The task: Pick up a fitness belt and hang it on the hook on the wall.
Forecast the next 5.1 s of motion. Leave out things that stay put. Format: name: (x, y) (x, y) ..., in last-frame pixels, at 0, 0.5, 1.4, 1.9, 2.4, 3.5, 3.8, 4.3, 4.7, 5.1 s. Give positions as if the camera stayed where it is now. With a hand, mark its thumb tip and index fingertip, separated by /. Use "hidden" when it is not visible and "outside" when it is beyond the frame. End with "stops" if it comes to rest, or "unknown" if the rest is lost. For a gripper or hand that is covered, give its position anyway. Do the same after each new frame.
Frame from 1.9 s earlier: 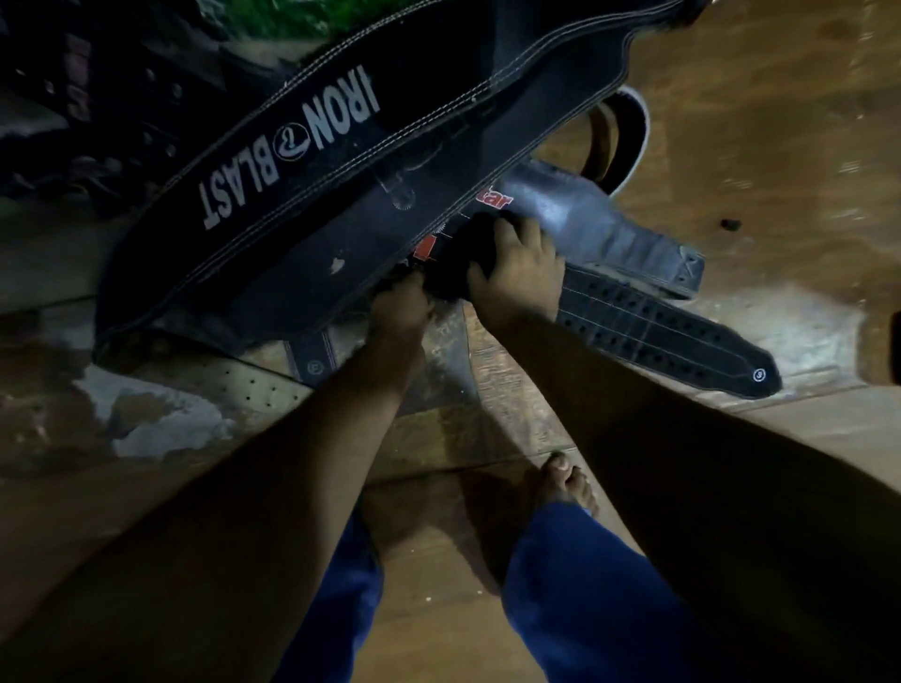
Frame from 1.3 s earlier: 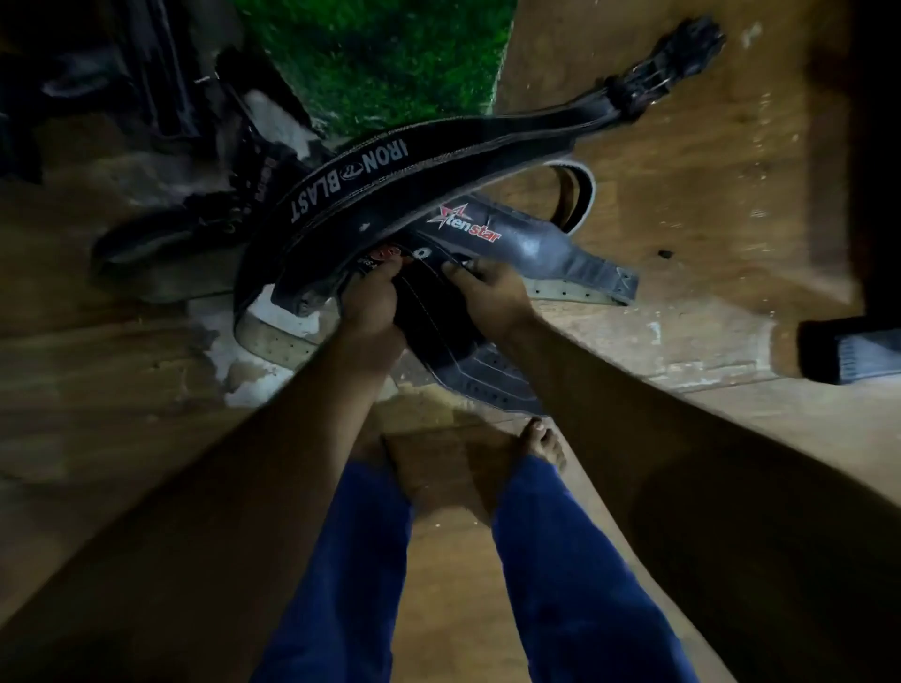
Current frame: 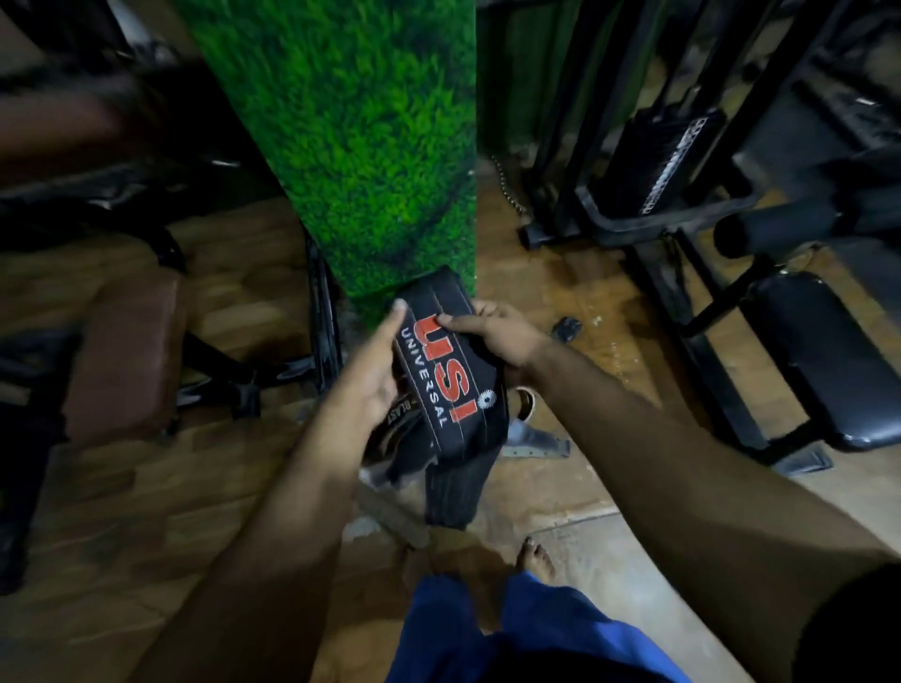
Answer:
black USI belt with red logo: (448, 373) (449, 352) (345, 271) outside outside (322, 81) (293, 114) (235, 111) (191, 159) (207, 302)
left hand: (419, 301)/(428, 325) (360, 201)/(404, 234) outside unknown
right hand: (439, 330)/(440, 335) (423, 223)/(416, 238) outside unknown

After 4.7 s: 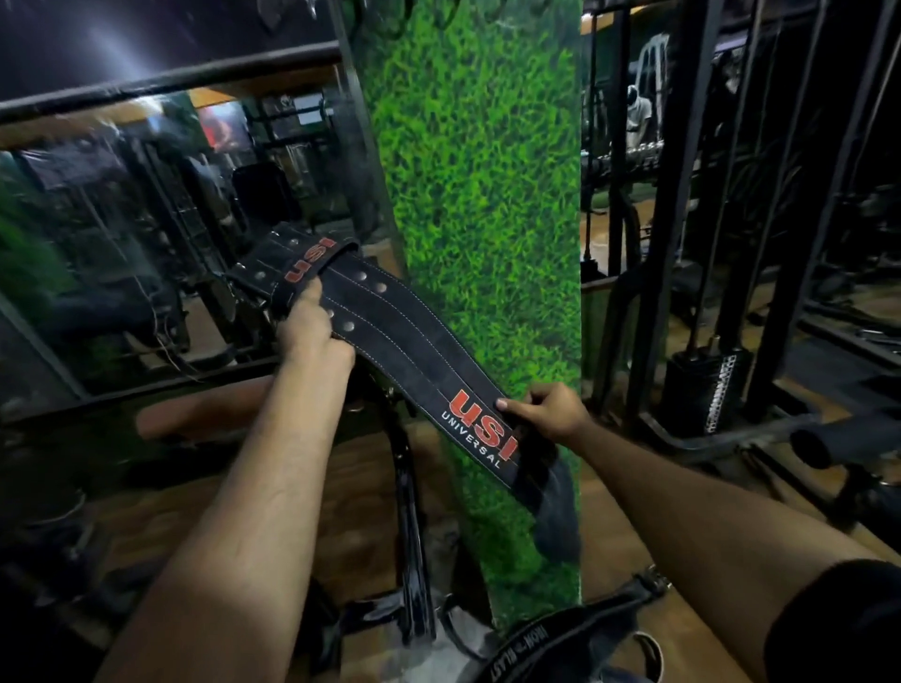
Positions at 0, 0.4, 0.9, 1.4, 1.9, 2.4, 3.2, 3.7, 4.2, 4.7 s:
black USI belt with red logo: (467, 414) (460, 500) (493, 508) (629, 457) (627, 311) (597, 264) (613, 288) (576, 319) (549, 330) (556, 357)
left hand: (324, 272)/(333, 279) (405, 336)/(405, 338) (471, 377)/(473, 338) (540, 246)/(536, 259) (567, 74)/(559, 73) outside/(550, 12) (580, 148)/(579, 167) (562, 309)/(564, 310) (565, 414)/(562, 432) (578, 470)/(567, 492)
right hand: (491, 399)/(526, 418) (458, 313)/(458, 339) (484, 316)/(480, 306) (570, 252)/(558, 264) (618, 66)/(620, 97) outside/(592, 22) (591, 176)/(585, 186) (582, 319)/(575, 338) (578, 403)/(598, 422) (590, 475)/(597, 486)

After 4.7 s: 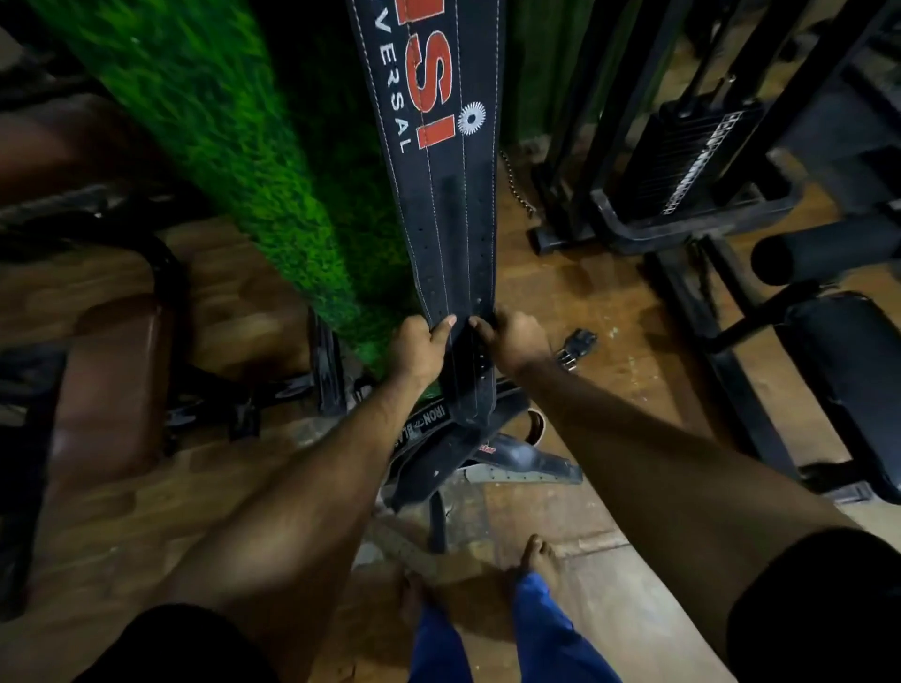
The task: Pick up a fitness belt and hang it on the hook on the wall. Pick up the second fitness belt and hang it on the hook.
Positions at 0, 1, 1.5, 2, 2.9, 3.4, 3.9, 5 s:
black USI belt with red logo: (436, 113) outside stops
plain black leather belt with white stitching: (536, 425) (536, 425) (536, 425) (536, 425) (481, 504) (499, 543) (451, 553) (393, 502)
left hand: (454, 312)/(441, 333) (448, 508)/(456, 504) (485, 481)/(484, 474) (468, 472)/(464, 467) (489, 487)/(485, 500) (477, 497)/(483, 519) (454, 473)/(459, 487) (380, 446)/(387, 460)
right hand: (470, 318)/(481, 327) (495, 492)/(495, 500) (504, 483)/(497, 485) (490, 483)/(487, 485) unknown

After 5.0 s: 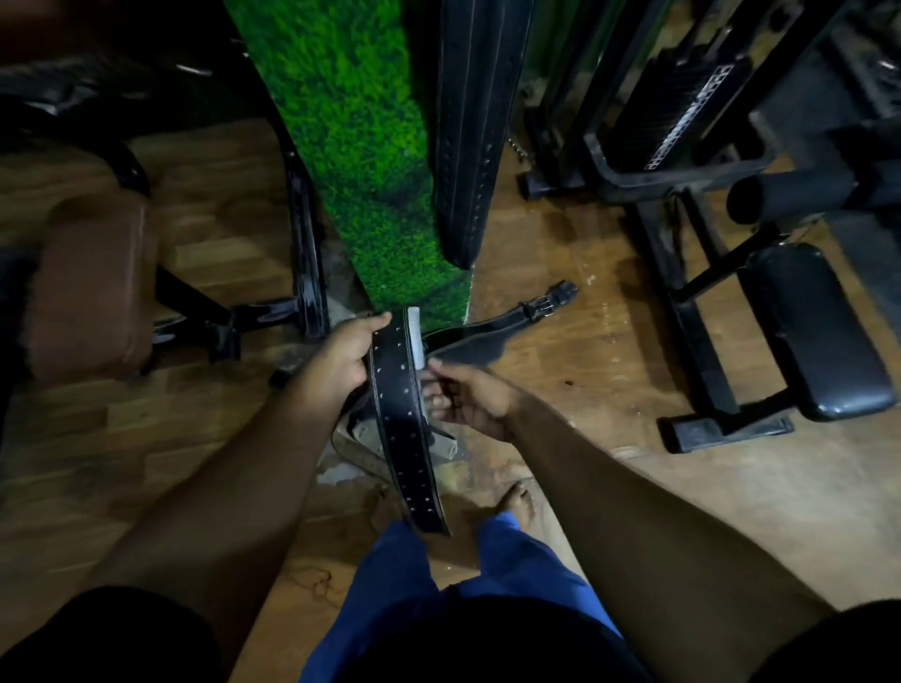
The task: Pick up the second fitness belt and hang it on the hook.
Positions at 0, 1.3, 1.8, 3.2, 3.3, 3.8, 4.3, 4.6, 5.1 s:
plain black leather belt with white stitching: (398, 380) (370, 300) (357, 235) (389, 162) (405, 113) (419, 18) outside (362, 0) (352, 34)
left hand: (394, 320)/(400, 331) (316, 186)/(315, 178) (236, 98)/(271, 107) unknown
right hand: (427, 367)/(422, 380) (360, 276)/(348, 261) (323, 207)/(314, 169) unknown

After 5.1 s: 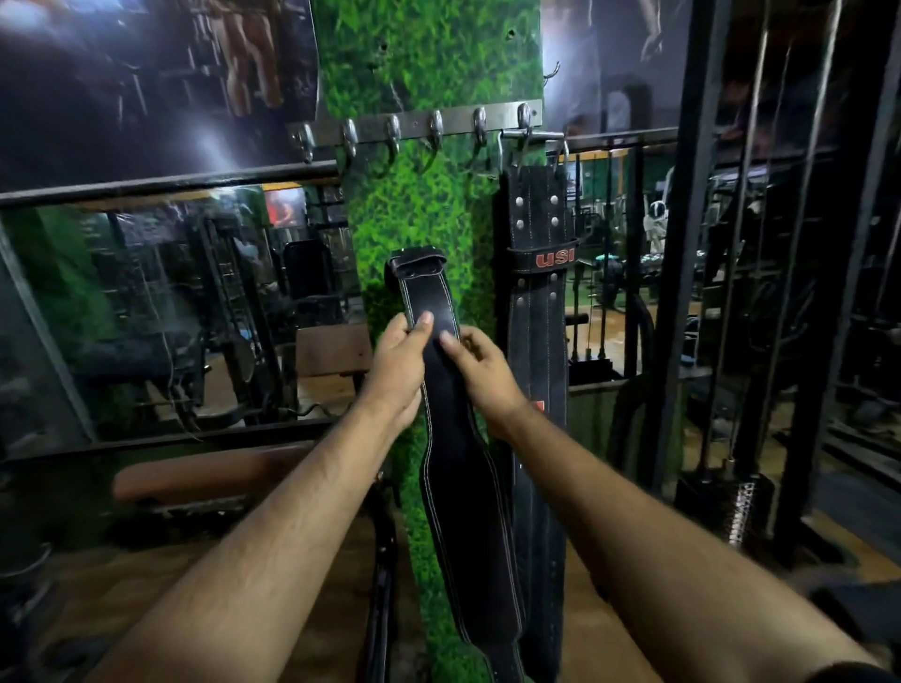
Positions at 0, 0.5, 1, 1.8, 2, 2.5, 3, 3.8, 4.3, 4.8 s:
plain black leather belt with white stitching: (467, 514) (430, 481) (453, 489) (427, 577) (426, 591) (499, 552) (496, 479) (472, 426) (507, 453) (501, 476)
left hand: (432, 317)/(442, 315) (381, 271)/(379, 284) (384, 283)/(381, 290) (416, 402)/(413, 415) (369, 353)/(373, 349) (429, 303)/(428, 334) (460, 226)/(469, 241) (468, 149)/(459, 181) (474, 217)/(478, 218) (492, 387)/(491, 389)
right hand: (439, 339)/(439, 344) (425, 455)/(434, 456) (418, 438)/(418, 428) (410, 344)/(411, 338) (407, 364)/(406, 351) (442, 353)/(439, 326) (481, 235)/(499, 237) (485, 157)/(492, 168) (481, 248)/(484, 270) (492, 401)/(494, 400)

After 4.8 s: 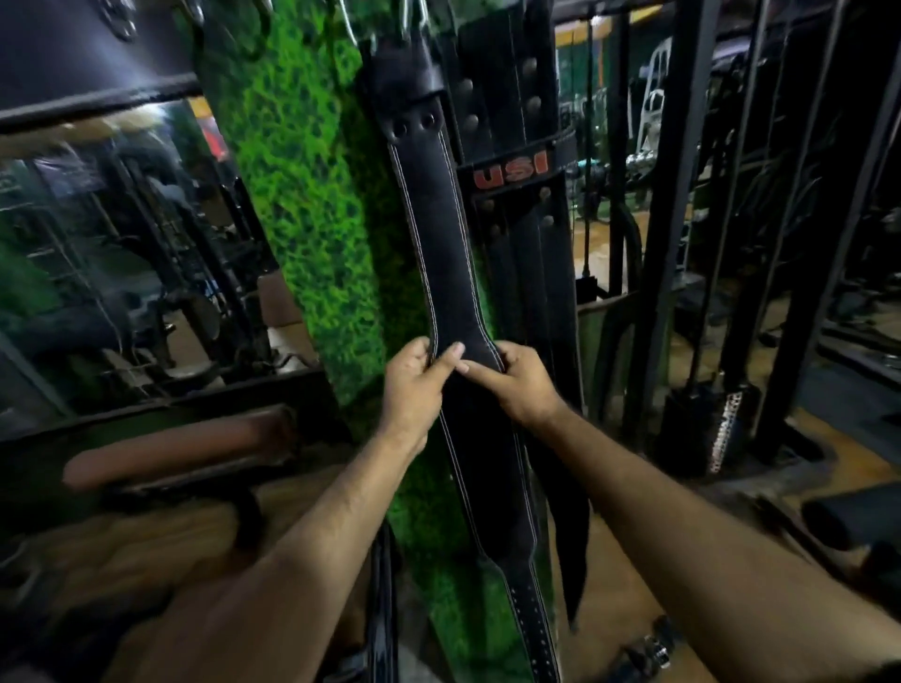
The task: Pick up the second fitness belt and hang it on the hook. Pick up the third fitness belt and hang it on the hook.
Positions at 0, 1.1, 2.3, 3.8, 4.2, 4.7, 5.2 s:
plain black leather belt with white stitching: (483, 437) (490, 430) (525, 602) stops
left hand: (457, 351)/(456, 354) (500, 581)/(497, 589) outside outside outside outside (415, 643)/(410, 618)
right hand: (460, 369)/(462, 368) (499, 595)/(515, 593) outside outside outside outside (447, 653)/(441, 680)

